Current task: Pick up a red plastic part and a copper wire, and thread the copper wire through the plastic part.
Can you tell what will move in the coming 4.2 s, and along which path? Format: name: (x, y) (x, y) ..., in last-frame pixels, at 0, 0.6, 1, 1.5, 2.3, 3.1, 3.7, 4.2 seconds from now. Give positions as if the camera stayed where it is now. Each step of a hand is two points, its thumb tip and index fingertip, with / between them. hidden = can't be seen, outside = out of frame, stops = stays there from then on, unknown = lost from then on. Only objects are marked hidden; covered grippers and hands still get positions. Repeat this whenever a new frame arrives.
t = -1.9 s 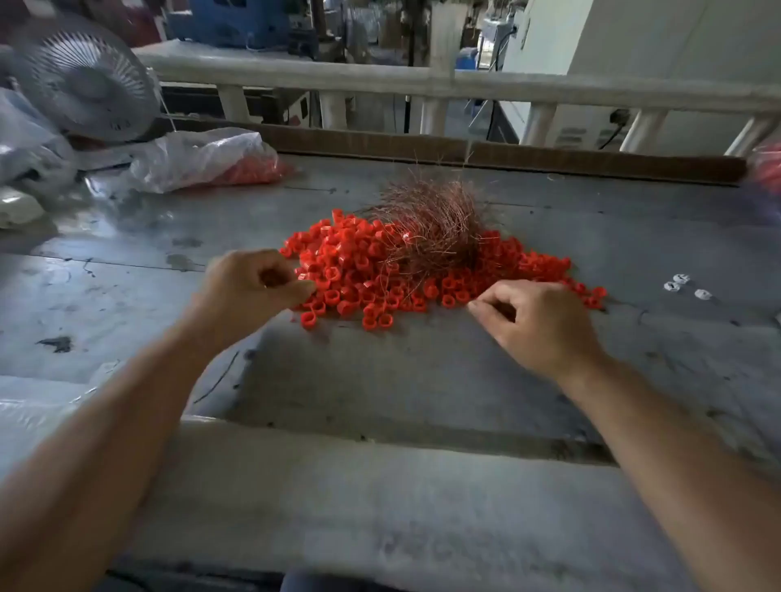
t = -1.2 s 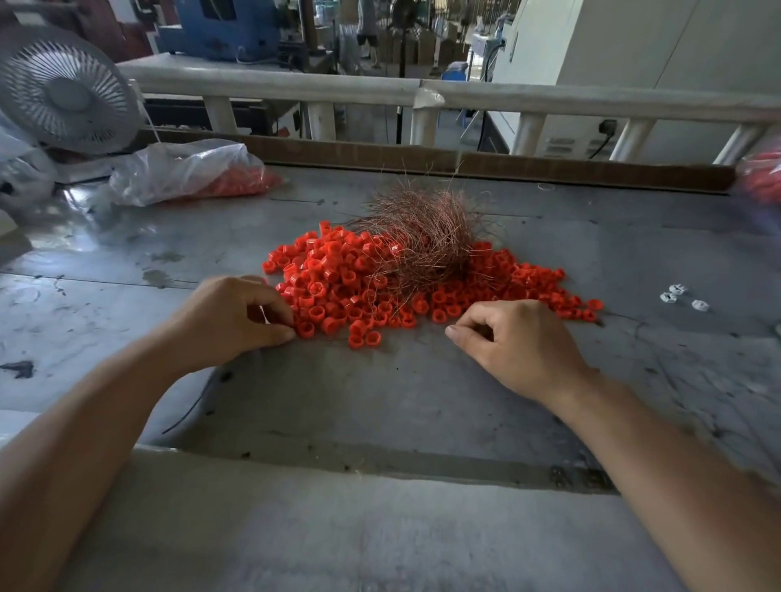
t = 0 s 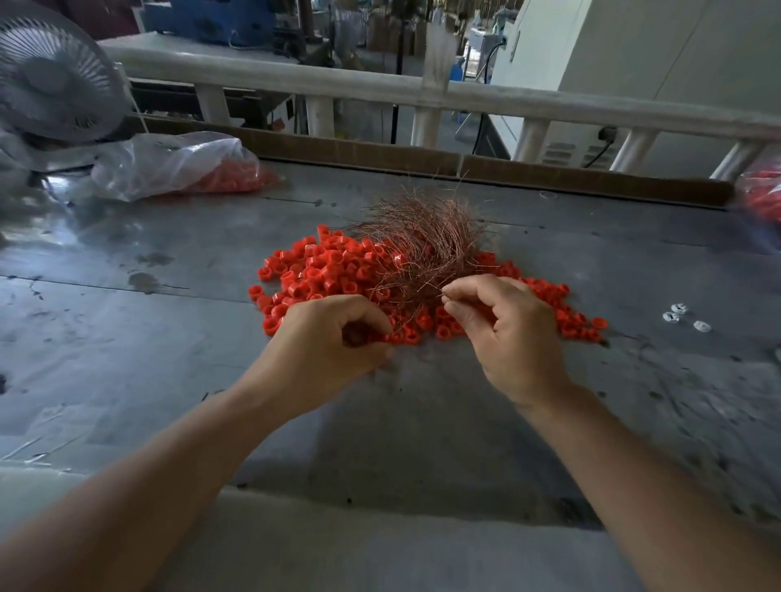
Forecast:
red plastic cap: hidden hidden hidden hidden (395, 328) (417, 326) (413, 326) (420, 339)
thin copper wire: (439, 295) (444, 309) (424, 319) (427, 321) (432, 324) (433, 329) (439, 339) (465, 374)
left hand: (392, 353)/(397, 337) (405, 348)/(416, 304) (393, 322)/(413, 301) (388, 316)/(400, 310) (408, 359)/(416, 324) (399, 341)/(428, 308) (400, 349)/(427, 313) (411, 354)/(433, 328)
right hand: (443, 298)/(442, 288) (450, 306)/(442, 305) (435, 322)/(425, 317) (416, 343)/(410, 320) (431, 318)/(437, 331) (425, 326)/(428, 342) (437, 331)/(440, 321) (455, 332)/(468, 330)

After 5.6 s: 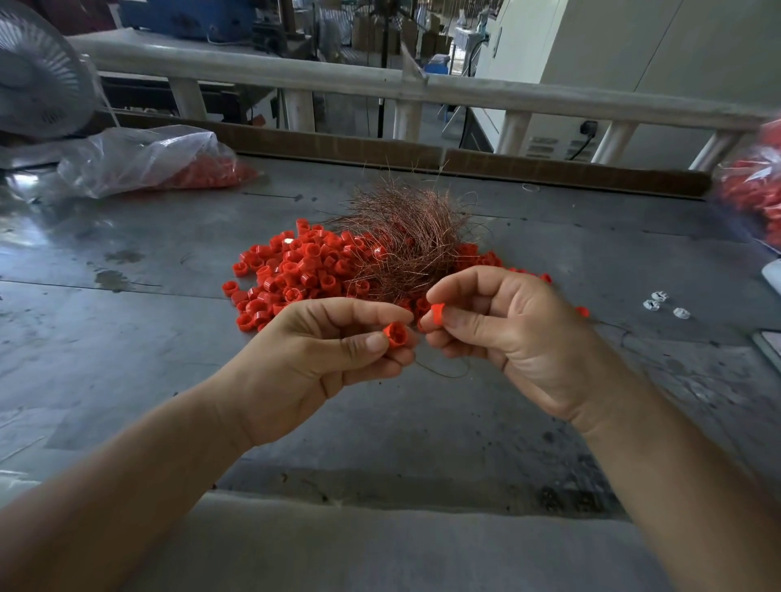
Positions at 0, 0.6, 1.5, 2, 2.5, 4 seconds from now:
red plastic cap: (394, 333) (397, 336) (388, 335) (393, 344) (395, 348) (355, 315)
thin copper wire: (439, 372) (436, 376) (419, 376) (411, 375) (413, 388) (394, 351)
red plastic insert: (437, 315) (426, 321) (400, 333) (398, 344) (397, 347) hidden
left hand: (386, 349)/(411, 319) (387, 352)/(415, 323) (384, 350)/(406, 326) (388, 357)/(408, 337) (387, 362)/(412, 341) (352, 303)/(385, 313)
right hand: (442, 320)/(425, 302) (429, 328)/(417, 310) (392, 347)/(387, 324) (393, 356)/(383, 330) (391, 359)/(388, 337) (390, 357)/(394, 368)

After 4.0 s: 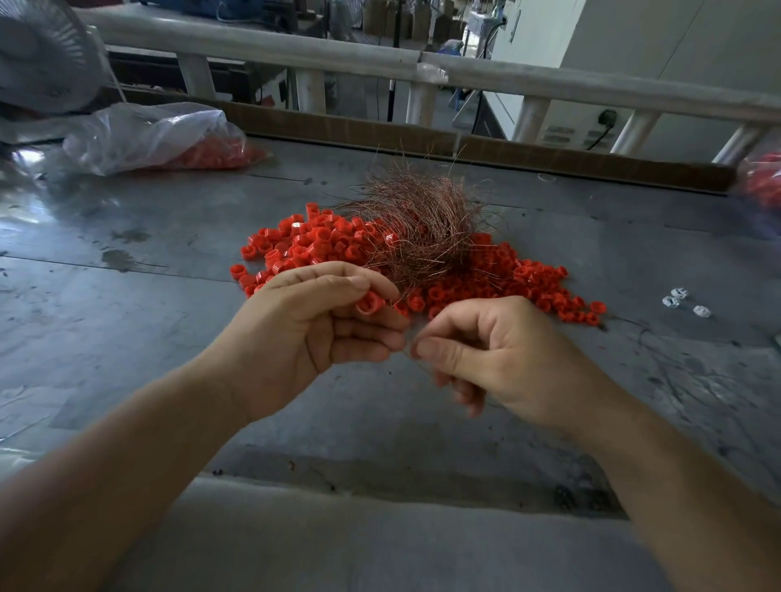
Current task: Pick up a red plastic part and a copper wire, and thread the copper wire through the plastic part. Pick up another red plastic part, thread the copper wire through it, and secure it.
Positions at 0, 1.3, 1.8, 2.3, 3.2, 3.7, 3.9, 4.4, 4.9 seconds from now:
red plastic cap: (369, 302) (346, 421) stops
thin copper wire: (409, 341) hidden hidden hidden (437, 447) stops
red plastic cap: hidden hidden (346, 313) (381, 354) (393, 314) (396, 314) (397, 311) (411, 305) (406, 306)
thin copper wire: hidden hidden hidden hidden (422, 300) (417, 310) (420, 317) (431, 310) (431, 315)
left hand: (366, 290)/(401, 301) (326, 308)/(320, 300) (355, 324)/(362, 308) (384, 371)/(407, 348) (404, 354)/(405, 307) (416, 356)/(408, 310) (414, 348)/(409, 302) (393, 328)/(422, 291) (391, 332)/(417, 296)
right hand: (404, 347)/(408, 358) (420, 342)/(422, 345) (411, 347)/(407, 321) (419, 343)/(420, 318) (432, 299)/(437, 308) (412, 316)/(414, 329) (417, 309)/(420, 326) (428, 301)/(435, 319) (432, 310)/(431, 333)

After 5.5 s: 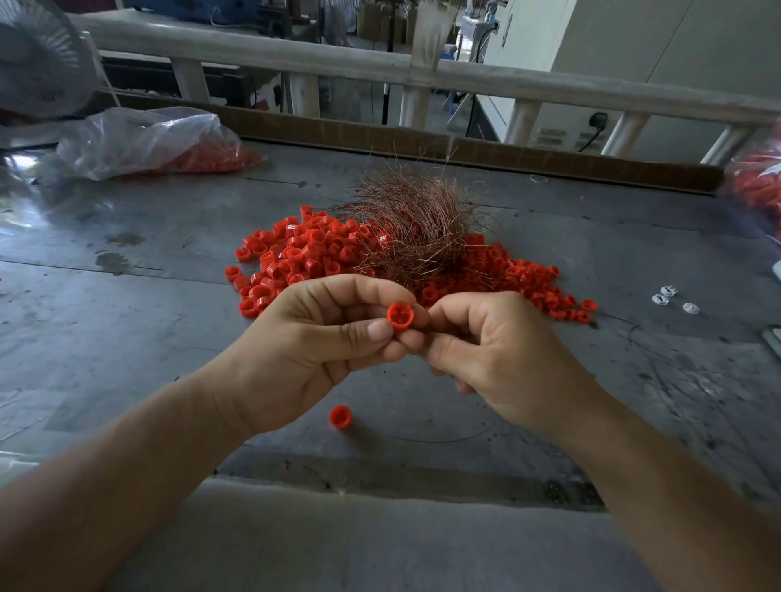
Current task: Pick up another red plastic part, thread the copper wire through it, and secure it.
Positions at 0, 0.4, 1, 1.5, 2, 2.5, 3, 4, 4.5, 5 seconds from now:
red plastic cap: (400, 315) (414, 358) (419, 368) (406, 336) (400, 325) (398, 325) (397, 326) (399, 334) (403, 342) (408, 365)
thin copper wire: (425, 333) (473, 388) (470, 386) (448, 378) (440, 374) (437, 376) (435, 377) (430, 383) (438, 395) (446, 408)
red plastic insert: hidden hidden (461, 307) (448, 295) (425, 314) (422, 310) (417, 308) (409, 332) (408, 340) hidden
left hand: (389, 333)/(415, 302) (403, 371)/(434, 360) (407, 384)/(435, 371) (398, 353)/(424, 334) (386, 342)/(417, 316) (390, 342)/(412, 325) (387, 340)/(413, 326) (396, 352)/(417, 326) (396, 354)/(427, 334) (415, 377)/(426, 331)
right hand: (398, 336)/(407, 358) (462, 334)/(473, 353) (454, 304)/(455, 288) (459, 302)/(438, 282) (426, 337)/(411, 307) (422, 329)/(413, 305) (419, 330)/(405, 296) (396, 349)/(391, 319) (397, 352)/(401, 328) (391, 380)/(373, 343)

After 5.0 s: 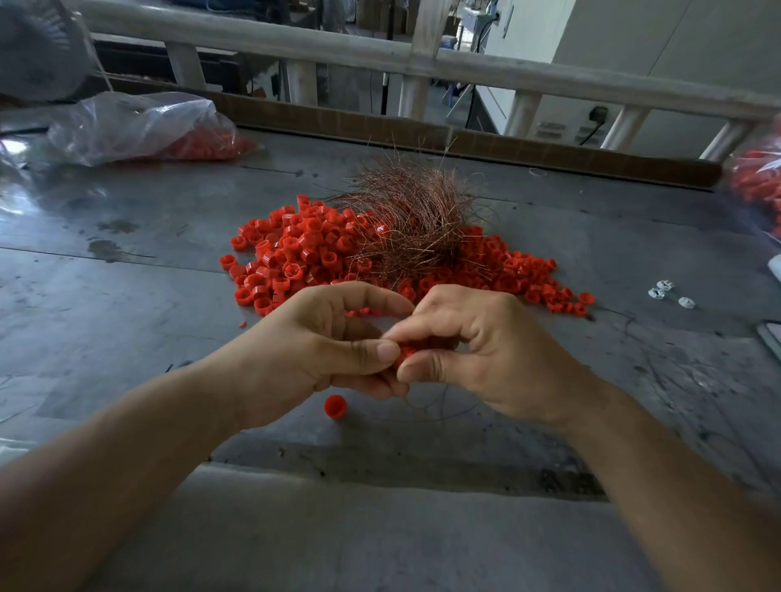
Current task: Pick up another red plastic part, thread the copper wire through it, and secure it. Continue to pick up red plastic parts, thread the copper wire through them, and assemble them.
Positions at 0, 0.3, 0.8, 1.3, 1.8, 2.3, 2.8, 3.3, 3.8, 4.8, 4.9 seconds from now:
red plastic cap: (404, 354) (405, 350) (380, 377) (358, 400) (339, 421) (349, 457) stops
thin copper wire: (442, 397) (433, 378) (419, 350) (407, 325) (394, 397) (418, 430) (447, 468) stops
red plastic cap: hidden hidden hidden hidden hidden (341, 313) (332, 323) (335, 324) (383, 303) (390, 293) (383, 295)
left hand: (411, 365)/(422, 321) (420, 370)/(434, 291) (431, 346)/(431, 289) (375, 313)/(403, 266) (327, 301)/(338, 286) (349, 313)/(346, 298) (358, 322)/(379, 309) (367, 325)/(386, 312) (391, 321)/(423, 294) (407, 327)/(412, 280) (400, 323)/(413, 281)
right hand: (386, 369)/(369, 332) (384, 359)/(393, 355) (369, 360)/(382, 341) (394, 348)/(393, 347) (383, 399)/(374, 395) (405, 428)/(386, 398) (430, 288)/(436, 273) (427, 268)/(427, 268) (422, 285)/(424, 276) (432, 279)/(430, 281) (432, 278)/(428, 281)

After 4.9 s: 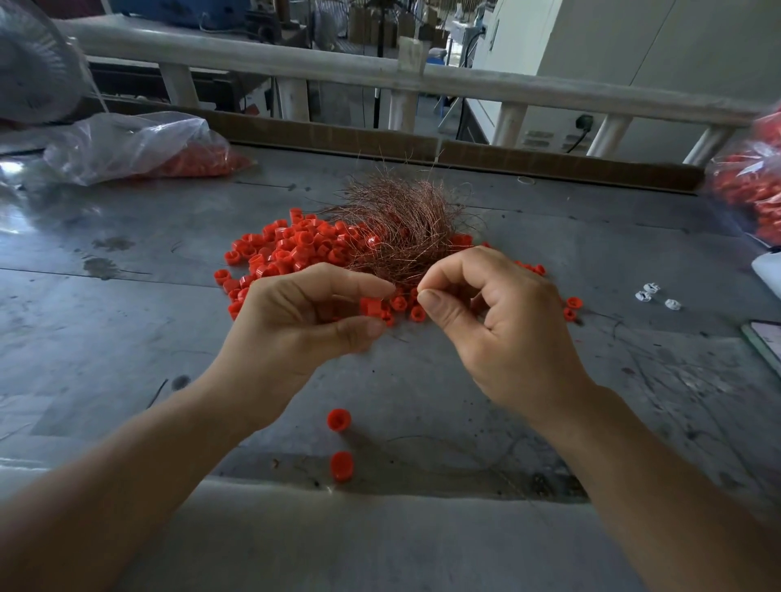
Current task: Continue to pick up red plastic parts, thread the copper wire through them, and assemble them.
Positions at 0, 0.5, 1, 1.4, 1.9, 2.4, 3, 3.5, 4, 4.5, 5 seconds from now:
red plastic cap: (371, 306) (365, 306) (374, 306) (381, 312) (388, 307) (384, 305) (398, 328) (394, 319) stops
thin copper wire: (412, 290) (407, 295) (404, 300) (399, 307) (406, 308) (407, 323) (461, 312) (419, 336) (413, 323) stops
left hand: (387, 333)/(400, 291) (406, 350)/(399, 297) (389, 338)/(404, 285) (392, 342)/(402, 287) (383, 330)/(411, 282) (375, 331)/(405, 293) (387, 350)/(416, 318) (383, 343)/(413, 305) (381, 344)/(408, 302) (380, 348)/(412, 302) (380, 342)/(411, 299)
right hand: (420, 288)/(416, 291) (412, 294)/(408, 299) (409, 296)/(406, 301) (400, 309)/(398, 312) (408, 306)/(405, 309) (404, 320)/(424, 295) (485, 276)/(488, 284) (407, 352)/(402, 353) (401, 327)/(413, 340) (412, 323)/(422, 337) (411, 323)/(422, 339)

